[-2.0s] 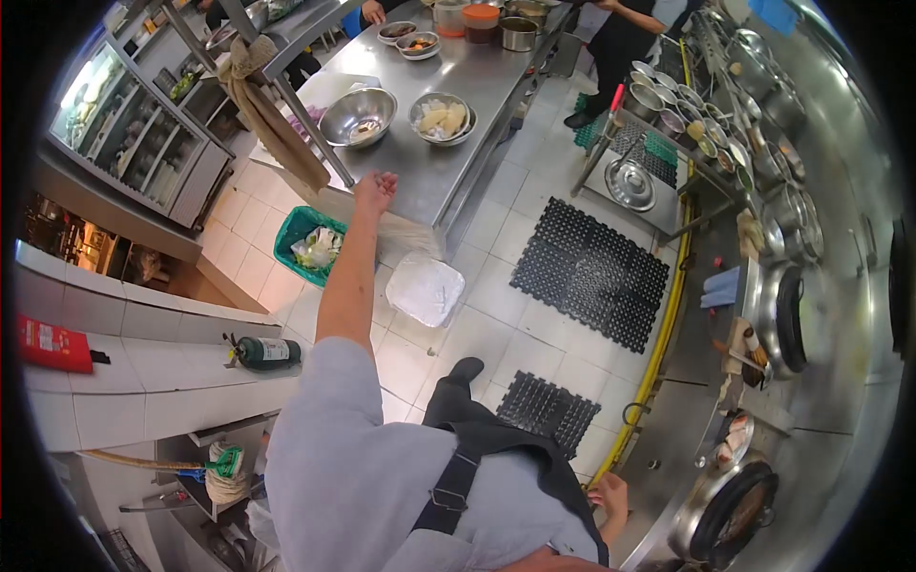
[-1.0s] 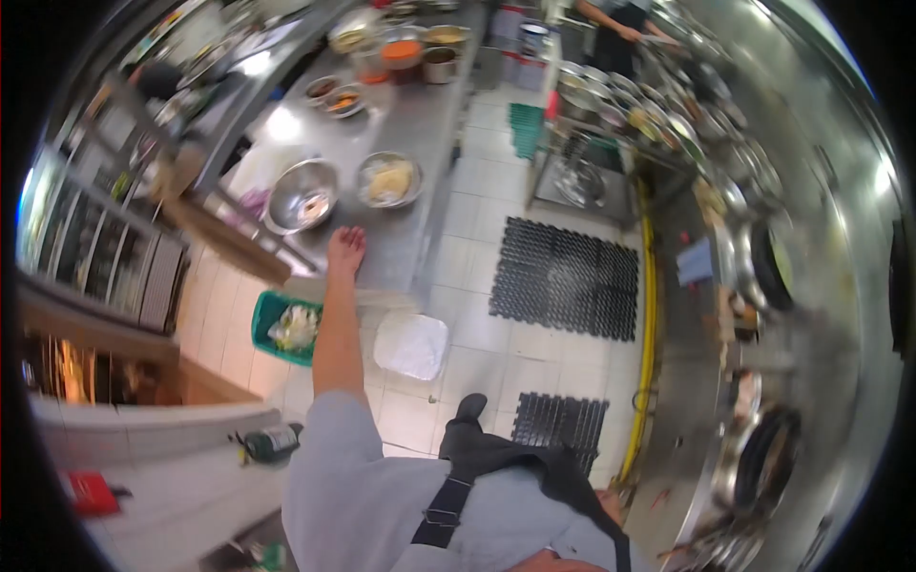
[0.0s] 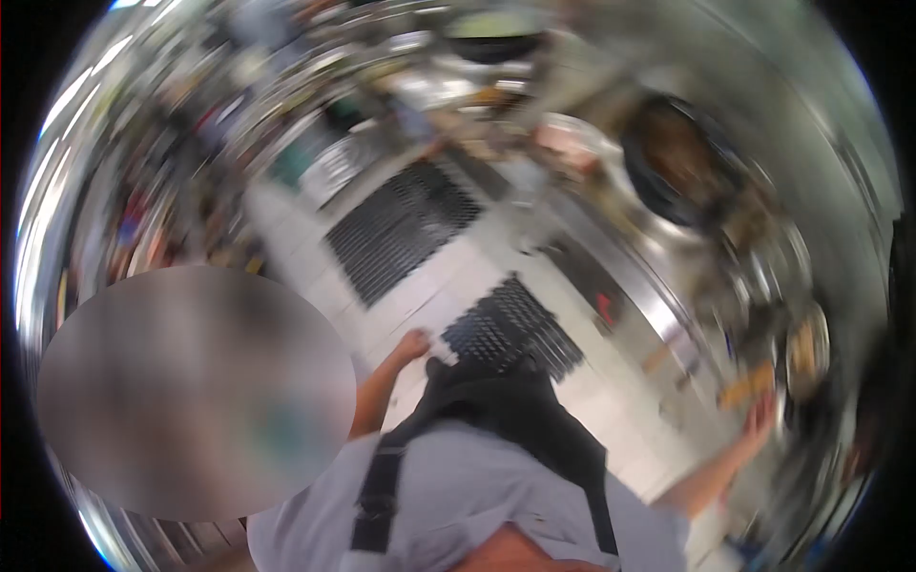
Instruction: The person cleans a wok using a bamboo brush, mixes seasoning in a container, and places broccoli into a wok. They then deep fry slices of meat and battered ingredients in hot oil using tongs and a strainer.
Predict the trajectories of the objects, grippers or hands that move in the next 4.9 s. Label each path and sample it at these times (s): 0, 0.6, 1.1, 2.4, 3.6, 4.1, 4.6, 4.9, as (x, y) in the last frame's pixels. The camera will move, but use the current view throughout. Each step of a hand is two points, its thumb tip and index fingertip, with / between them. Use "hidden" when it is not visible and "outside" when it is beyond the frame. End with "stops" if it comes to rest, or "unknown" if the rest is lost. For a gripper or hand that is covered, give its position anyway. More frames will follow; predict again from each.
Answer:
small steel dish of battered ingredients: (191, 322) (191, 322) (191, 322) (191, 322) (241, 310) (481, 285) (574, 211) (574, 177)
wire-handled mesh strainer: (806, 353) (793, 304) (766, 238) (148, 349) (759, 303) (810, 353) (812, 340) (812, 340)
left hand: (430, 342)/(428, 342) (393, 415)/(394, 416) (391, 378)/(393, 379) (221, 379)/(223, 377) (238, 329)/(239, 328) (453, 300)/(461, 290) (546, 226)/(551, 220) (554, 187)/(556, 186)
right hand: (762, 409)/(770, 397) (690, 325)/(703, 310) (624, 332)/(635, 309) (204, 341)/(197, 336) (689, 376)/(683, 379) (771, 404)/(771, 409) (733, 353)/(737, 353) (737, 346)/(748, 338)

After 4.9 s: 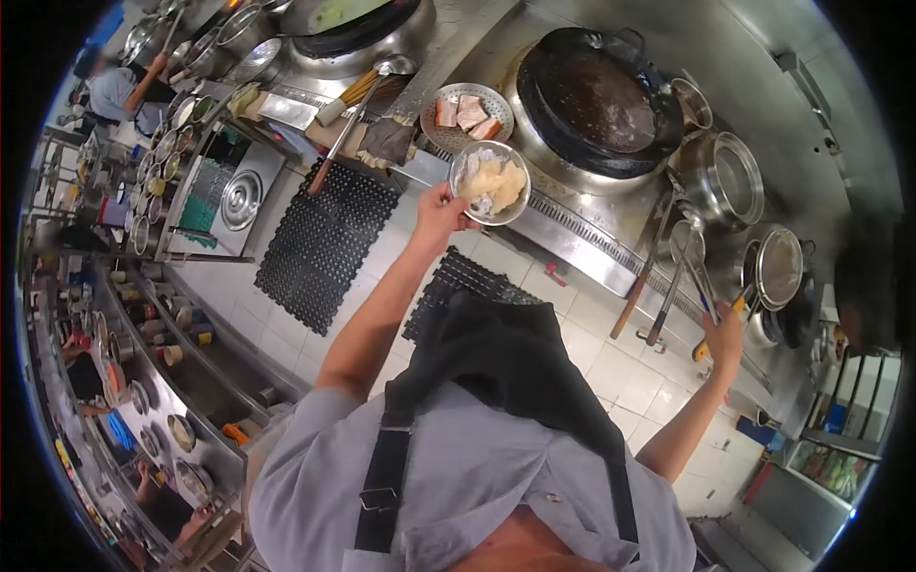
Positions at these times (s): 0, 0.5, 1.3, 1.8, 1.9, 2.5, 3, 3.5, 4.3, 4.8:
small steel dish of battered ingredients: (490, 183) (528, 154) (523, 130) (536, 152) (535, 151) (527, 150) (526, 148) (536, 143) (553, 135) (563, 107)
metal tongs with blue grip: (703, 290) (615, 191) (584, 186) (666, 166) (671, 162) (639, 168) (600, 182) (605, 180) (645, 140) (674, 143)
left hand: (469, 200)/(470, 198) (505, 159)/(501, 160) (509, 151)/(506, 155) (519, 163)/(518, 164) (519, 164)/(517, 166) (509, 164)/(506, 166) (502, 165)/(499, 167) (512, 156)/(510, 159) (533, 146)/(528, 150) (546, 120)/(537, 125)
right hand: (706, 314)/(716, 301) (654, 233)/(653, 207) (616, 223)/(617, 209) (682, 199)/(689, 193) (680, 201)/(689, 191) (666, 221)/(669, 207) (639, 222)/(640, 203) (636, 224)/(638, 205) (672, 190)/(671, 178) (689, 179)/(695, 159)

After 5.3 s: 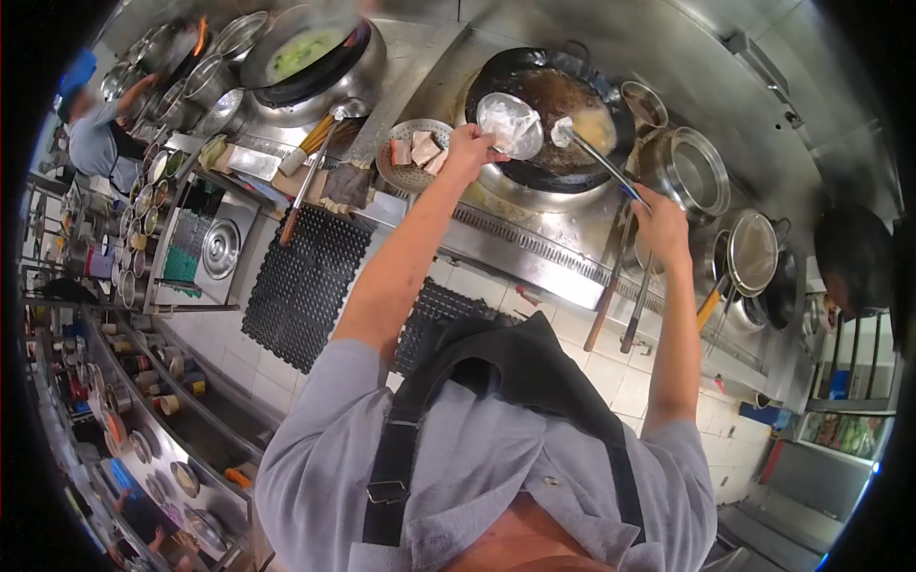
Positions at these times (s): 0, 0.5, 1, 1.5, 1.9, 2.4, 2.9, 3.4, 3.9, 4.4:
small steel dish of battered ingredients: (510, 126) (526, 120) (520, 114) (519, 111) (501, 94) (505, 100) (493, 96) (369, 231) (256, 403) (176, 447)
metal tongs with blue grip: (604, 164) (581, 160) (595, 136) (575, 139) (575, 132) (581, 128) (584, 150) (679, 268) hidden hidden
left hand: (497, 135)/(486, 140) (507, 130)/(497, 134) (504, 122)/(496, 127) (502, 121)/(495, 125) (483, 104)/(480, 105) (487, 110)/(481, 111) (475, 113)/(473, 120) (350, 265)/(348, 265) (269, 423)/(269, 422) (188, 458)/(188, 455)
right hand: (636, 205)/(636, 187) (612, 190)/(612, 171) (622, 168)/(621, 159) (613, 163)/(610, 150) (601, 161)/(601, 155) (599, 158)/(603, 146) (599, 189)/(606, 176) (691, 285)/(697, 281) (518, 303)/(520, 306) (339, 345)/(344, 349)

